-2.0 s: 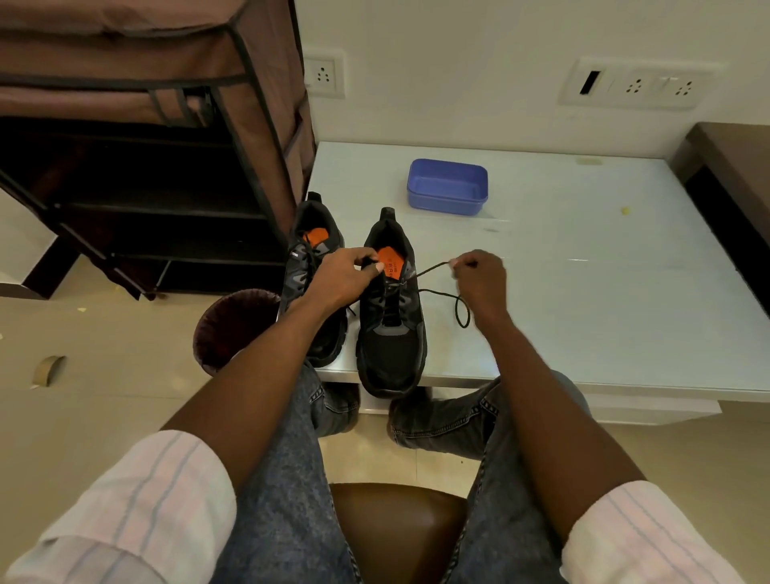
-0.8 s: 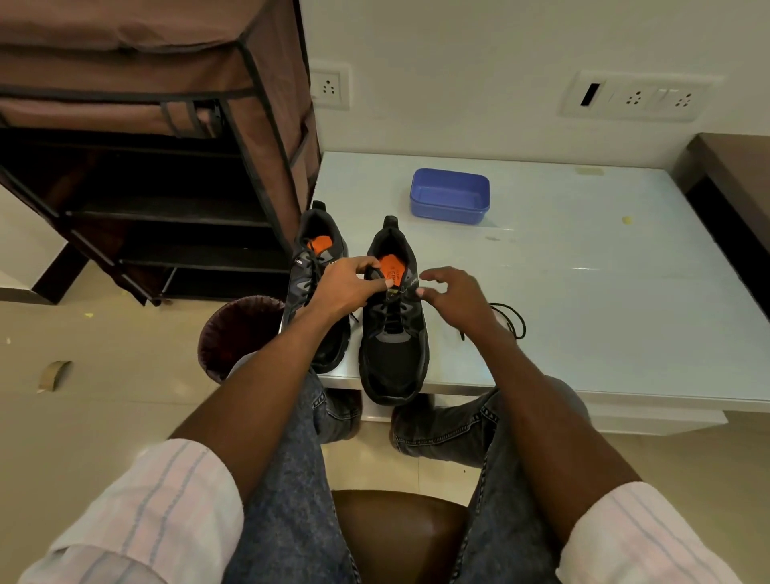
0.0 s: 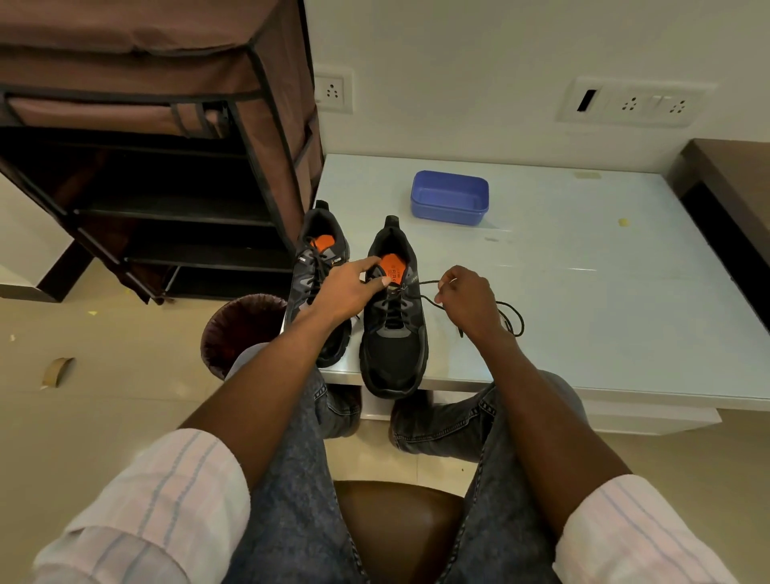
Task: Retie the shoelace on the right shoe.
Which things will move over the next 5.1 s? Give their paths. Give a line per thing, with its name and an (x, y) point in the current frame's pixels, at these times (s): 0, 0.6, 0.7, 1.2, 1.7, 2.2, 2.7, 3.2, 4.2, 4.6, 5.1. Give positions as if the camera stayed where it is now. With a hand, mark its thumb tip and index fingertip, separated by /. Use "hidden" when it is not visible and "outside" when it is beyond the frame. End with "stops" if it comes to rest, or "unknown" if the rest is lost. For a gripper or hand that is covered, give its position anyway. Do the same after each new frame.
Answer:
black shoelace: (425, 290) (412, 297) (411, 297) (414, 309) (418, 296) (411, 297) (400, 300) (405, 299) (385, 295) stops
left hand: (385, 278)/(376, 260) (368, 300)/(375, 307) (374, 306)/(378, 314) (397, 329)/(422, 305) (401, 303)/(412, 300) (370, 291)/(367, 296) (377, 298)/(384, 301) (376, 293)/(379, 294) (368, 284)/(371, 285) (365, 288)/(372, 285) (369, 291)/(373, 288)
right hand: (445, 287)/(442, 278) (422, 320)/(425, 301) (418, 322)/(426, 300) (415, 306)/(395, 287) (437, 281)/(428, 274) (451, 298)/(451, 289) (405, 304)/(402, 300) (422, 300)/(416, 305) (406, 280)/(400, 285) (401, 281)/(392, 287) (393, 282)/(390, 292)

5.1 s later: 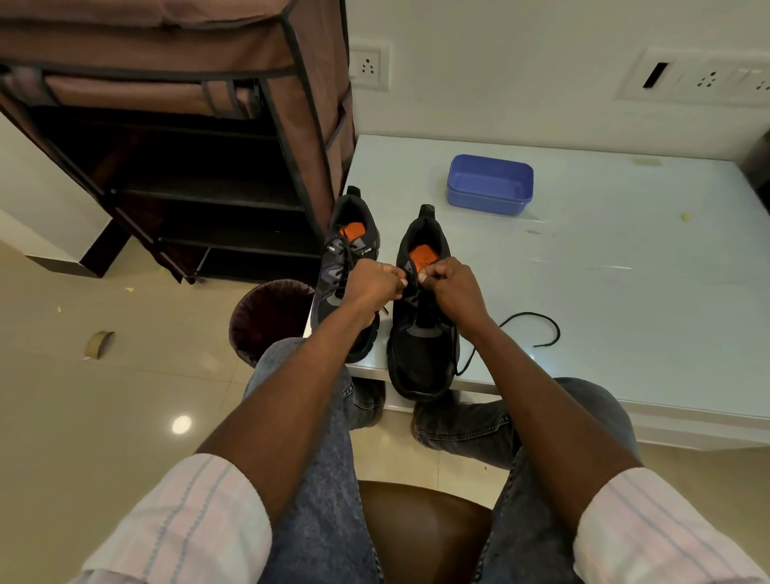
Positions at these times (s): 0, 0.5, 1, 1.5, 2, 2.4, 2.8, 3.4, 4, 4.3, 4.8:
black shoelace: (416, 290) (417, 292) (422, 292) (413, 282) (415, 282) (423, 292) (420, 288) (427, 290) (451, 303) (439, 285) (431, 301)
left hand: (400, 285)/(405, 282) (403, 289)/(408, 279) (406, 279)/(407, 287) (303, 241)/(297, 232) (339, 230)/(349, 229) (405, 271)/(406, 271) (373, 265)/(376, 275) (381, 268)/(379, 256) (446, 333)/(467, 317) (390, 279)/(398, 280) (423, 296)/(420, 297)
right hand: (426, 277)/(422, 288) (425, 283)/(418, 289) (436, 285)/(419, 281) (439, 266)/(437, 261) (436, 268)/(434, 267) (443, 268)/(437, 261) (440, 274)/(437, 272) (452, 299)/(467, 269) (461, 302)/(457, 299) (509, 296)/(508, 299) (445, 307)/(437, 308)

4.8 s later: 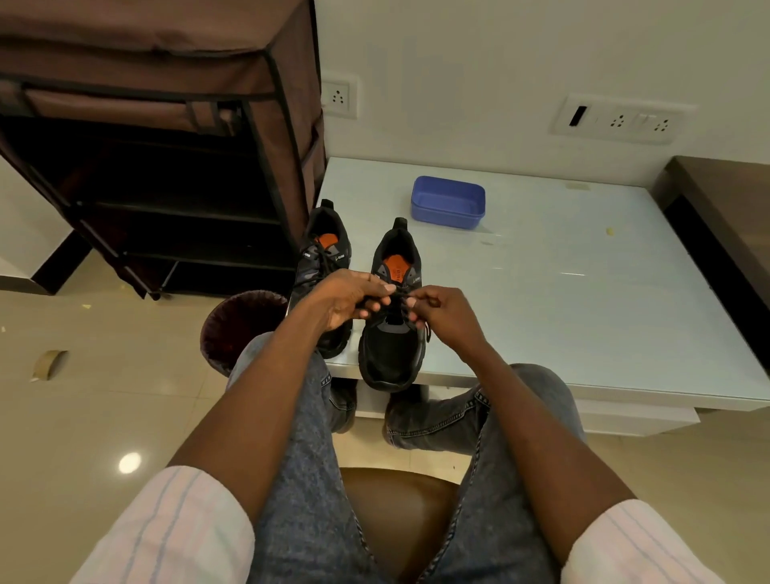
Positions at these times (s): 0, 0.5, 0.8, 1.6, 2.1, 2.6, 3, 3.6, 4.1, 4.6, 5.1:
black shoelace: (399, 296) (397, 291) (397, 293) (387, 287) (387, 286) (389, 286) (378, 277) (382, 278) (389, 288) (388, 288) (390, 295)
left hand: (392, 291)/(389, 292) (392, 281)/(386, 287) (401, 282)/(392, 290) (379, 276)/(380, 271) (376, 279)/(378, 274) (375, 273)/(378, 278) (281, 244)/(282, 234) (307, 223)/(310, 221) (365, 263)/(369, 266) (363, 258)/(356, 247) (387, 319)/(375, 327)
right hand: (412, 301)/(405, 303) (422, 297)/(421, 286) (407, 288)/(402, 282) (398, 273)/(392, 276) (391, 269)/(388, 271) (399, 260)/(395, 270) (410, 260)/(414, 280) (407, 264)/(411, 279) (408, 269)/(407, 277) (408, 270)/(408, 277) (404, 296)/(407, 305)

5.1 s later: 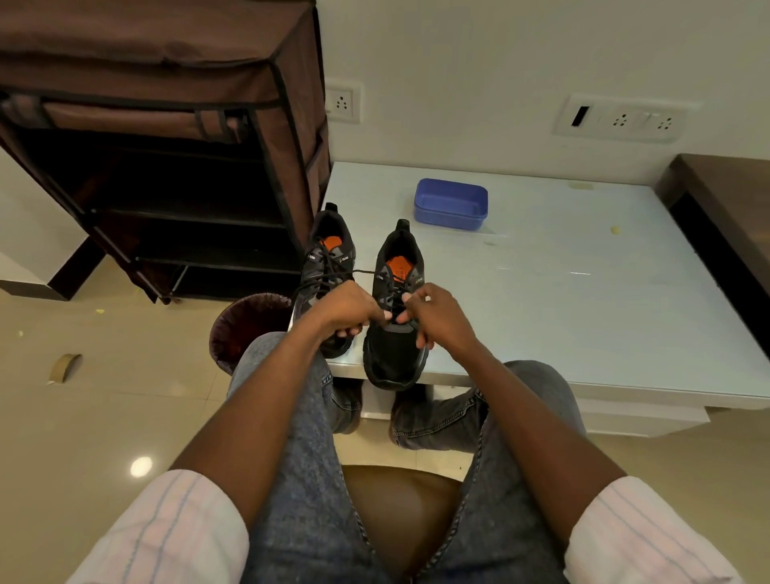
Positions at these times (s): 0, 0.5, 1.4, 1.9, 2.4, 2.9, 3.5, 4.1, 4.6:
black shoelace: (393, 295) (418, 284) (410, 292) (398, 290) (405, 290) (402, 284) (405, 292) stops
left hand: (390, 319)/(378, 327) (388, 294)/(389, 272) (418, 294)/(419, 279) (364, 267)/(368, 274) (420, 291)/(423, 285) (397, 261)/(401, 259) (396, 269)/(397, 266) (393, 271)/(404, 277) (399, 276)/(409, 275)
right hand: (407, 296)/(411, 305) (444, 285)/(444, 283) (415, 294)/(413, 297) (439, 295)/(430, 294) (416, 296)/(425, 285) (431, 267)/(431, 268) (424, 281)/(422, 274) (420, 287)/(412, 280) (418, 287)/(412, 278)

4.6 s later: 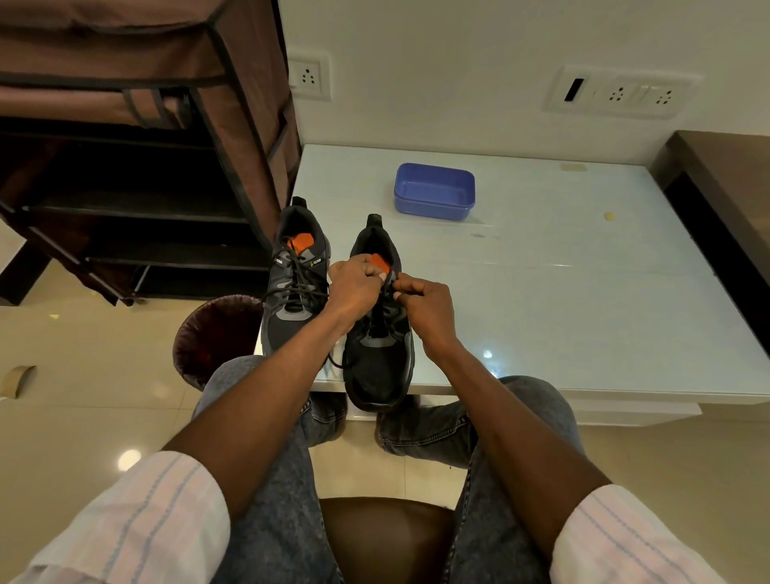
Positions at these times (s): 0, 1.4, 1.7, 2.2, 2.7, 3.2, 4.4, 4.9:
black shoelace: (385, 297) (402, 280) (378, 292) (380, 289) (392, 293) (380, 295) (386, 287) (383, 289)
left hand: (378, 281)/(389, 278) (365, 275)/(373, 270) (357, 273)/(353, 277) (346, 276)/(343, 285) (385, 299)/(361, 320) (372, 290)/(383, 280) (376, 283)/(375, 279) (374, 278)/(373, 268)
right hand: (400, 293)/(393, 283) (507, 277)/(499, 276) (397, 286)/(394, 278) (422, 276)/(416, 280) (408, 279)/(403, 296) (390, 290)/(382, 297) (394, 290)/(424, 238) (386, 289)/(376, 288)

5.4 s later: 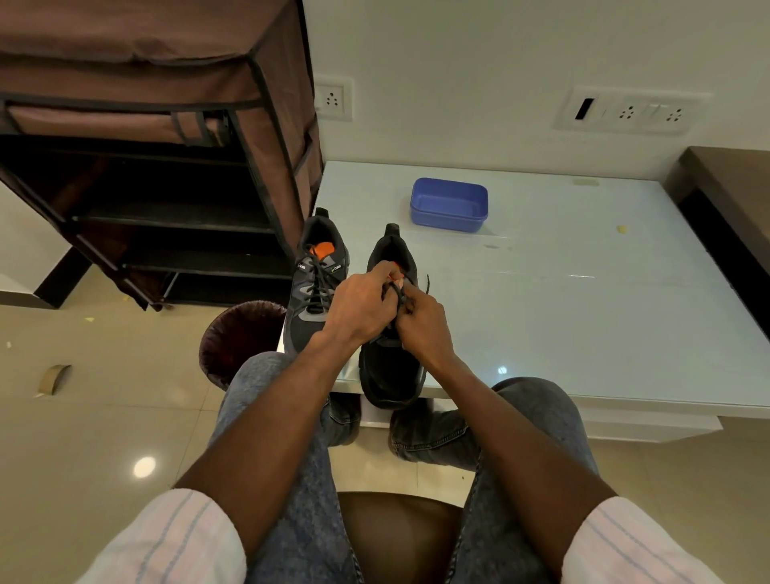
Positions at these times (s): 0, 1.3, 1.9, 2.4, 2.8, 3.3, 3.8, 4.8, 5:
left hand: (391, 282)/(394, 273) (310, 281)/(321, 276) (322, 247)/(322, 234) (382, 287)/(376, 302) (372, 282)/(364, 300) (392, 260)/(401, 271) (396, 267)/(398, 251) (401, 274)/(393, 268) (401, 276)/(400, 271)
right hand: (399, 297)/(390, 282) (500, 285)/(500, 283) (435, 291)/(435, 278) (418, 294)/(415, 306) (427, 290)/(428, 306) (420, 268)/(407, 271) (413, 278)/(407, 252) (403, 281)/(396, 273) (402, 284)/(396, 277)

